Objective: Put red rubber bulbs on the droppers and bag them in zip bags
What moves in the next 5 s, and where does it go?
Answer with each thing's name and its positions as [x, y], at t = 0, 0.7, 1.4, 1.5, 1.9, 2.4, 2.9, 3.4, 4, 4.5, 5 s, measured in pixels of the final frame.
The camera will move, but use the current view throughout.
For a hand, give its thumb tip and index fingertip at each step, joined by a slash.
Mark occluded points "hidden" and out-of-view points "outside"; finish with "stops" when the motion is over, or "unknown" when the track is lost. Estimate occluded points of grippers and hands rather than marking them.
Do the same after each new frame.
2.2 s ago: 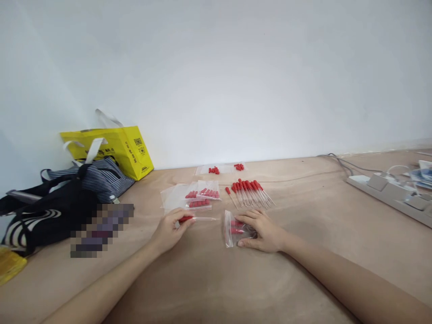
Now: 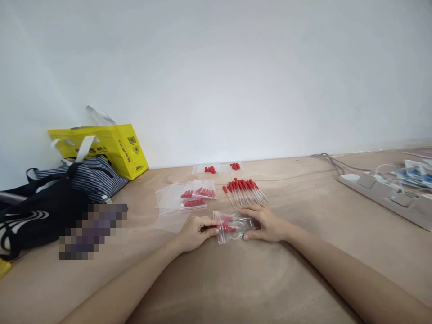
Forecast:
dropper with red bulb: [228, 196] [228, 196] [228, 196] [228, 196] [228, 196] [228, 196] [228, 196] [227, 194] [196, 220] [214, 228] [230, 233]
left hand: [220, 230]/[227, 223] [223, 227]/[222, 219] [221, 225]/[221, 222] [223, 233]/[219, 232] [222, 233]/[223, 227] [221, 234]/[223, 226] [215, 203]/[220, 203] [221, 189]/[225, 192] [183, 220]/[186, 223] [199, 225]/[202, 230] [220, 236]/[220, 232]
right hand: [246, 241]/[237, 212] [241, 248]/[232, 217] [238, 242]/[231, 215] [237, 242]/[234, 215] [243, 234]/[248, 230] [244, 223]/[245, 217] [247, 243]/[234, 217] [245, 241]/[234, 216] [245, 234]/[234, 216] stops

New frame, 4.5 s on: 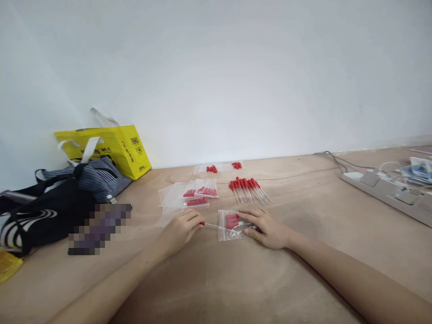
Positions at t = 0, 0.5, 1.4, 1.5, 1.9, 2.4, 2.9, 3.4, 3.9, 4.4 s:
dropper with red bulb: [215, 226] [232, 232] hidden hidden hidden hidden hidden hidden hidden hidden
dropper with red bulb: [235, 193] [235, 193] [235, 193] [235, 193] [235, 193] [234, 191] [201, 204] [200, 224] [213, 231] [211, 235]
left hand: [201, 224]/[205, 228] [222, 234]/[221, 230] [227, 233]/[224, 235] [229, 236]/[225, 235] [222, 204]/[222, 205] [239, 173]/[236, 171] [191, 191]/[188, 195] [187, 212]/[183, 215] [203, 227]/[196, 227] [200, 235]/[191, 234]
right hand: [246, 233]/[236, 215] [245, 233]/[235, 214] [250, 242]/[240, 212] stops

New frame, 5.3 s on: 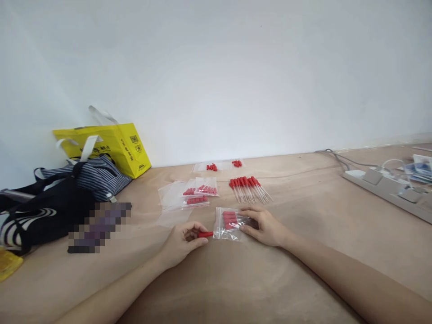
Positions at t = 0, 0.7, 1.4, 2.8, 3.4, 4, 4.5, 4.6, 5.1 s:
clear zip bag of droppers: [234, 224] [235, 226] [231, 227] [223, 232] [219, 232] [220, 216] stops
dropper with red bulb: [217, 234] [228, 234] [228, 238] hidden hidden hidden hidden hidden hidden
left hand: [209, 241]/[207, 236] [219, 236]/[217, 232] [221, 245]/[212, 241] [197, 246]/[196, 254] [200, 242]/[202, 246] [222, 230]/[215, 235] [223, 230]/[219, 236] [223, 239]/[217, 234] [211, 233]/[214, 231]
right hand: [243, 229]/[236, 216] [244, 236]/[237, 214] [251, 226]/[243, 213] [247, 225]/[241, 216] [232, 221]/[228, 220] [235, 229]/[232, 220] [241, 230]/[231, 225] [242, 227]/[232, 225] [242, 224]/[238, 226]

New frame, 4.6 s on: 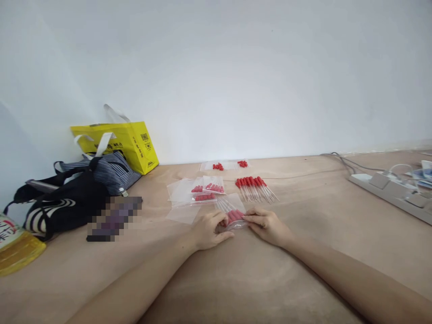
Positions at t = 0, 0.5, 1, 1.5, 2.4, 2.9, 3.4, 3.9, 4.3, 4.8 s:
left hand: [231, 233]/[225, 229] [219, 227]/[222, 226] [218, 223]/[221, 223] [221, 219]/[223, 222] [222, 223]/[225, 225] [219, 218]/[222, 219] [231, 218]/[234, 220] [222, 217]/[224, 218] [212, 210]/[212, 216] [223, 218]/[222, 209]
right hand: [249, 223]/[239, 221] [250, 220]/[245, 222] [248, 217]/[247, 221] [237, 222]/[236, 220] [249, 220]/[248, 221] [248, 214]/[250, 218] [241, 215]/[242, 218] [247, 214]/[247, 219] [249, 215]/[251, 220] [244, 232]/[244, 227]

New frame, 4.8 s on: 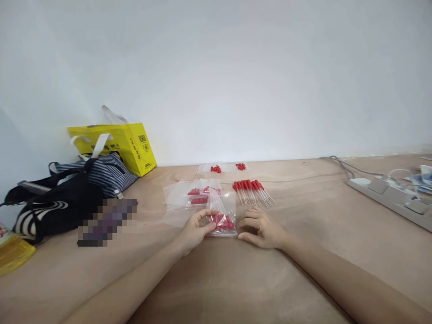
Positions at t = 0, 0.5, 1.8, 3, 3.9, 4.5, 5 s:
clear zip bag of droppers: [221, 216] [218, 187] [224, 187] stops
clear zip bag: hidden hidden [226, 218] [236, 223] [245, 225] [247, 229] [248, 228]
left hand: [219, 222]/[218, 213] [221, 182]/[219, 183] [223, 225]/[220, 222] [228, 226]/[226, 213] [234, 255]/[243, 238] [226, 202]/[227, 205] [241, 180]/[240, 179]
right hand: [239, 237]/[240, 232] [240, 228]/[241, 230] [238, 219]/[237, 211] [242, 239]/[235, 221] [244, 243]/[238, 210] [239, 249]/[235, 214] [236, 246]/[234, 215]

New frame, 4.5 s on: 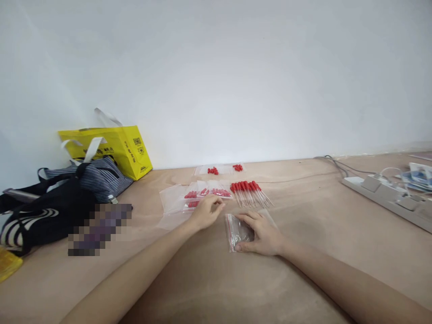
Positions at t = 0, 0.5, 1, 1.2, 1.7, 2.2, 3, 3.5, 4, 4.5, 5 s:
dropper with red bulb: [236, 194] [236, 195] [226, 197] [213, 190] [209, 222] [226, 224] [242, 230] stops
dropper with red bulb: hidden hidden hidden [236, 196] [236, 196] [236, 196] [236, 196] [236, 196] [231, 193] [204, 216] [225, 223]
left hand: [224, 205]/[225, 208] [239, 182]/[237, 181] [230, 179]/[230, 179] [212, 179]/[210, 182] [199, 210]/[196, 212] [216, 226]/[214, 221] [229, 232]/[234, 223] [224, 202]/[229, 199] [235, 180]/[234, 178] [198, 203]/[196, 202] [215, 225]/[217, 219]
right hand: [238, 252]/[233, 217] [235, 249]/[232, 218] [235, 249]/[233, 218] [235, 249]/[233, 219] [236, 250]/[233, 220] [235, 249]/[233, 219] [253, 253]/[241, 218] [248, 256]/[238, 222] stops

